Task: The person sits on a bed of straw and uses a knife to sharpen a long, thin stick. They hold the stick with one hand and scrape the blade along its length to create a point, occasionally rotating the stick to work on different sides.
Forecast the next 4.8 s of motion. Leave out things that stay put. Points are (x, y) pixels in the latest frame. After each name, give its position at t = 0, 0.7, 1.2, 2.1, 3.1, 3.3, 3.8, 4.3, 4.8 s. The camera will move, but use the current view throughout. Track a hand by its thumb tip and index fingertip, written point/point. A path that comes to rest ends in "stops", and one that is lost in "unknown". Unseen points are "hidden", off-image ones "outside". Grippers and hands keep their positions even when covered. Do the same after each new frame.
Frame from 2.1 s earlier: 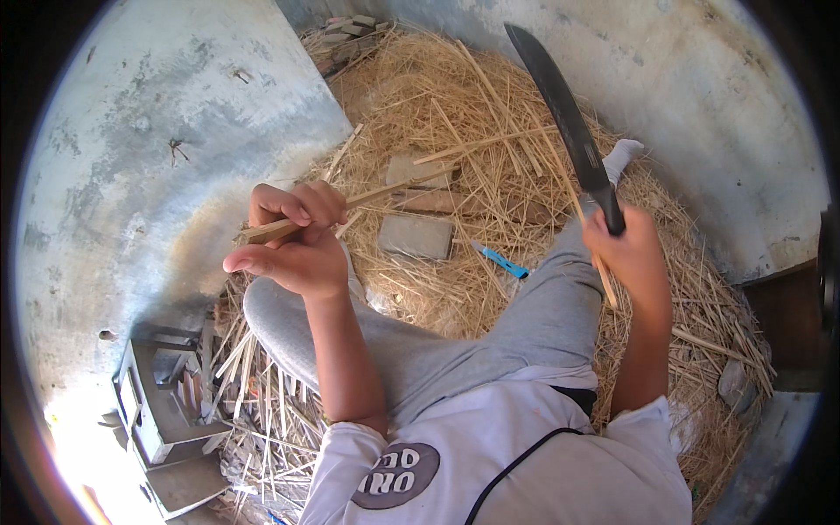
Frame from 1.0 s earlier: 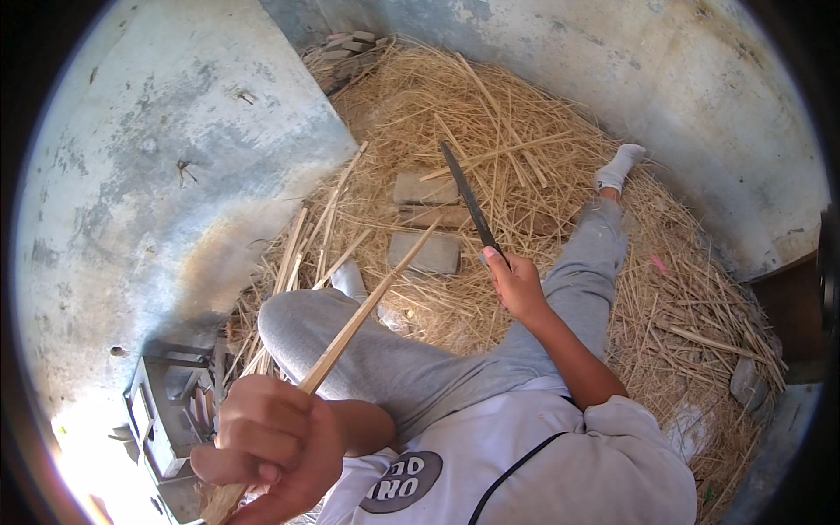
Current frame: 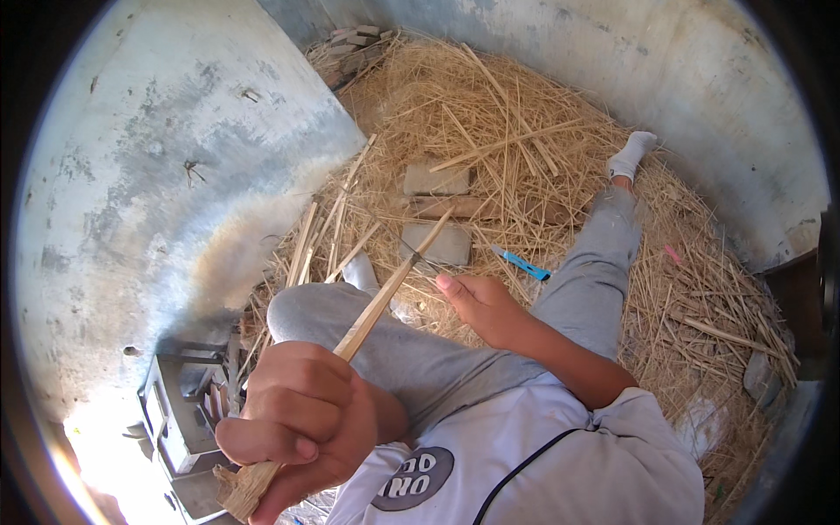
large black knife: (428, 265) (381, 254) (396, 227) (397, 225) (336, 242) (386, 246) (367, 228) (437, 227) (455, 225)
long thin bamboo stick: (367, 319) (359, 317) (372, 309) (378, 300) (319, 273) (320, 280) (330, 277) (321, 274) (322, 278)
left hand: (258, 521)/(296, 444) (229, 498)/(264, 418) (217, 491)/(256, 418) (210, 494)/(260, 420) (128, 392)/(172, 340) (133, 404)/(180, 359) (138, 413)/(188, 354) (134, 405)/(183, 360) (137, 404)/(181, 367)
right hand: (441, 286)/(458, 308) (424, 298)/(440, 310) (440, 274)/(452, 306) (427, 263)/(447, 291) (389, 274)/(407, 305) (417, 258)/(434, 270) (406, 268)/(418, 281) (449, 246)/(442, 272) (463, 237)/(471, 263)

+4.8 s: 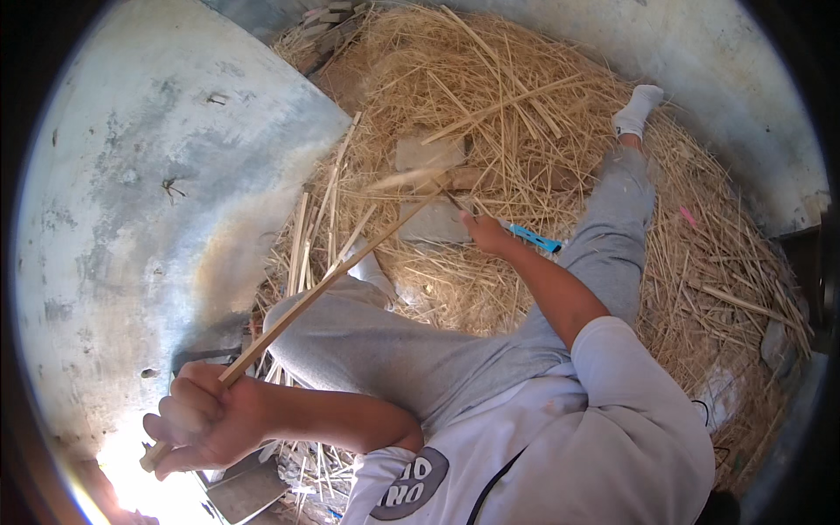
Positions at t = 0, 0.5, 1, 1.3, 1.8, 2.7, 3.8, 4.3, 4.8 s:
large black knife: (453, 201) (419, 215) (421, 201) (430, 216) (475, 210) (424, 275) (436, 209) (397, 251) (380, 246)
long thin bamboo stick: (302, 304) (305, 305) (316, 320) (311, 310) (297, 314) (286, 375) (295, 364) (297, 363) (289, 360)
left hand: (151, 469)/(181, 426) (155, 475)/(185, 431) (183, 505)/(208, 458) (170, 482)/(196, 441) (164, 462)/(188, 425) (176, 498)/(193, 425) (199, 514)/(212, 444) (206, 514)/(213, 434) (187, 497)/(208, 408)
right hand: (463, 213)/(474, 240) (443, 231)/(449, 227) (437, 230)/(449, 243) (453, 231)/(459, 225) (488, 224)/(505, 236) (444, 298)/(460, 309) (470, 258)/(481, 286) (448, 284)/(460, 310) (430, 282)/(451, 317)

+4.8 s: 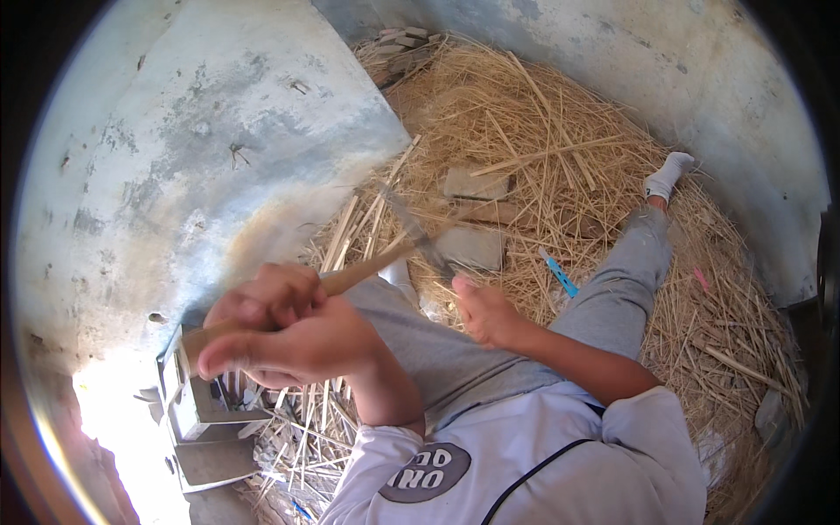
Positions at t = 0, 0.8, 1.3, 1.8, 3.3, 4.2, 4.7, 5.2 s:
large black knife: (423, 241) (524, 179) (617, 126) (593, 90) (646, 133) (431, 266) (439, 252) (449, 234)
long thin bamboo stick: (354, 273) (345, 256) (345, 257) (332, 268) (338, 266) (342, 246) (337, 246) (325, 262)
left hand: (209, 365)/(260, 305) (195, 341)/(244, 285) (207, 344)/(253, 284) (198, 351)/(238, 296) (231, 336)/(271, 275) (218, 322)/(266, 260) (214, 332)/(257, 263) (208, 334)/(256, 276)
right hand: (459, 278)/(470, 315) (480, 276)/(477, 288) (590, 213)/(551, 214) (579, 154)/(546, 180) (592, 185)/(557, 217) (434, 288)/(445, 301) (472, 256)/(466, 282) (439, 245)/(455, 244)

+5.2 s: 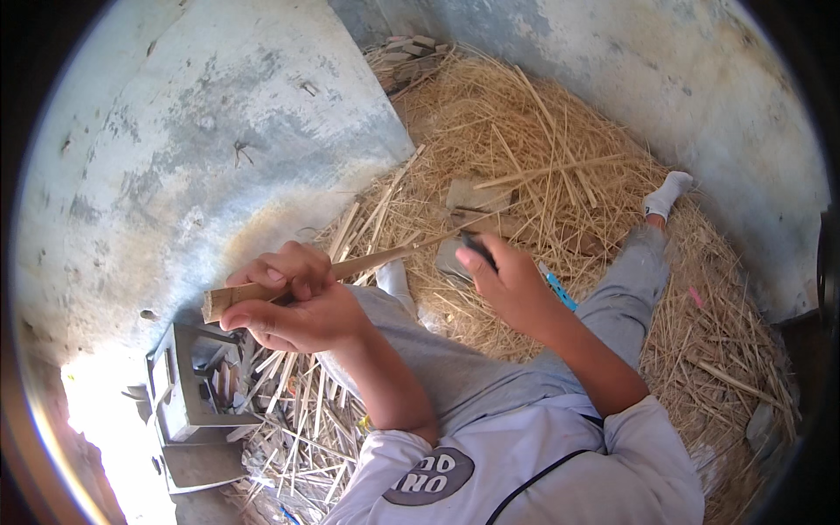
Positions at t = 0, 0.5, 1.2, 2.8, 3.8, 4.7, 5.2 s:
large black knife: (472, 244) (444, 270) (443, 249) (450, 246) (472, 203) (479, 224) (561, 222)
long thin bamboo stick: (357, 265) (379, 274) (417, 267) (320, 283) (336, 272) (356, 253) (328, 270)
left hand: (221, 336)/(277, 274) (236, 350)/(295, 292) (264, 369)/(328, 295) (174, 338)/(210, 324) (95, 426)/(119, 423) (109, 378)/(123, 377) (120, 439)/(130, 436)
right hand: (464, 255)/(476, 255) (449, 290)/(458, 309) (462, 276)/(473, 283) (465, 255)/(471, 282) (489, 232)/(498, 246) (491, 244)/(488, 275) (562, 235)/(564, 262)

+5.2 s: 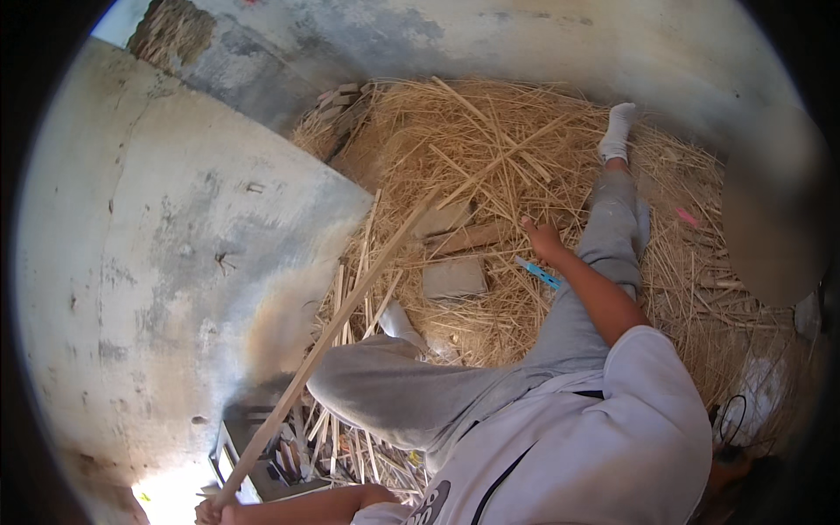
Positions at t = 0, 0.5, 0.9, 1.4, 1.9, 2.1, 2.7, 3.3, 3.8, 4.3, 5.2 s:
large black knife: (518, 210) (533, 213) (530, 219) (469, 201) (470, 221) (460, 235) (404, 200) (407, 287) (420, 213) (445, 86) (378, 304)
long thin bamboo stick: (328, 336) (353, 348) (333, 329) (308, 299) (310, 313) (313, 322) (308, 327) (283, 365) (323, 324) (306, 328) (295, 333)
left hand: (198, 524)/(206, 519) (220, 433)/(255, 428) (193, 400)/(224, 382) (156, 387)/(197, 353) (170, 407)/(211, 369) (193, 420)/(233, 375) (199, 421)/(234, 375) (281, 407)/(322, 348) (265, 428)/(302, 368) (247, 411)/(279, 368) (236, 411)/(265, 366)
right hand: (524, 221)/(537, 246) (541, 217)/(547, 240) (535, 222)/(546, 244) (500, 226)/(509, 243) (503, 250)/(514, 271) (490, 263)/(504, 283) (449, 240)/(465, 261) (451, 298)/(470, 321) (489, 273)/(474, 293) (467, 155)/(458, 193) (402, 317)/(418, 320)

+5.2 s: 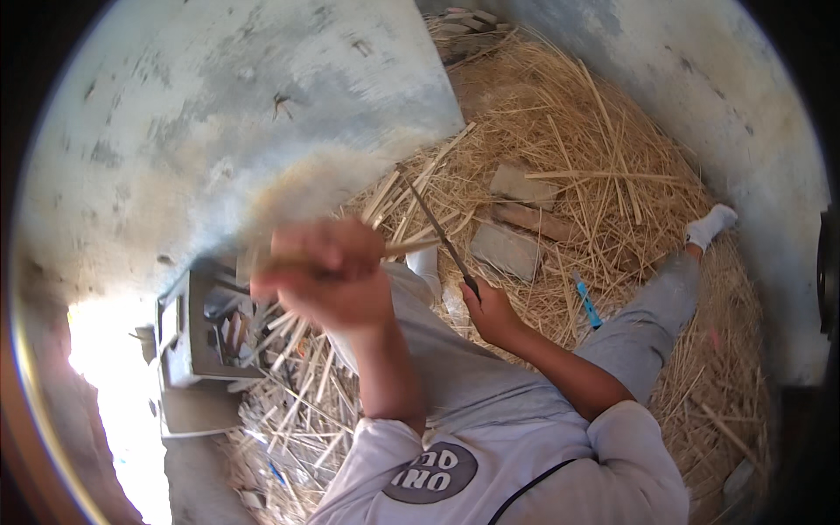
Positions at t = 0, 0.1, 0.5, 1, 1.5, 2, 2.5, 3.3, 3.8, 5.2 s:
large black knife: (446, 243) (442, 234) (646, 111) (512, 127) (449, 223) (478, 249) (468, 238) (482, 234) (492, 232) (563, 218)
long thin bamboo stick: (395, 249) (379, 248) (357, 238) (355, 214) (339, 221) (377, 241) (373, 254) (341, 287) (353, 265) (344, 223)
left hand: (249, 323)/(322, 273) (240, 339)/(309, 287) (209, 280)/(273, 235) (207, 216)/(277, 191) (190, 243)/(259, 210) (210, 297)/(283, 263) (194, 321)/(262, 294) (126, 350)/(177, 350) (97, 325)/(143, 293) unknown
right hand: (467, 272)/(475, 281) (463, 267)/(472, 285) (609, 201)/(559, 222) (559, 194)/(538, 234) (483, 248)/(490, 281) (482, 258)/(490, 271) (484, 264)/(494, 273) (463, 269)/(475, 293) (499, 263)/(502, 289) (573, 248)/(584, 265)

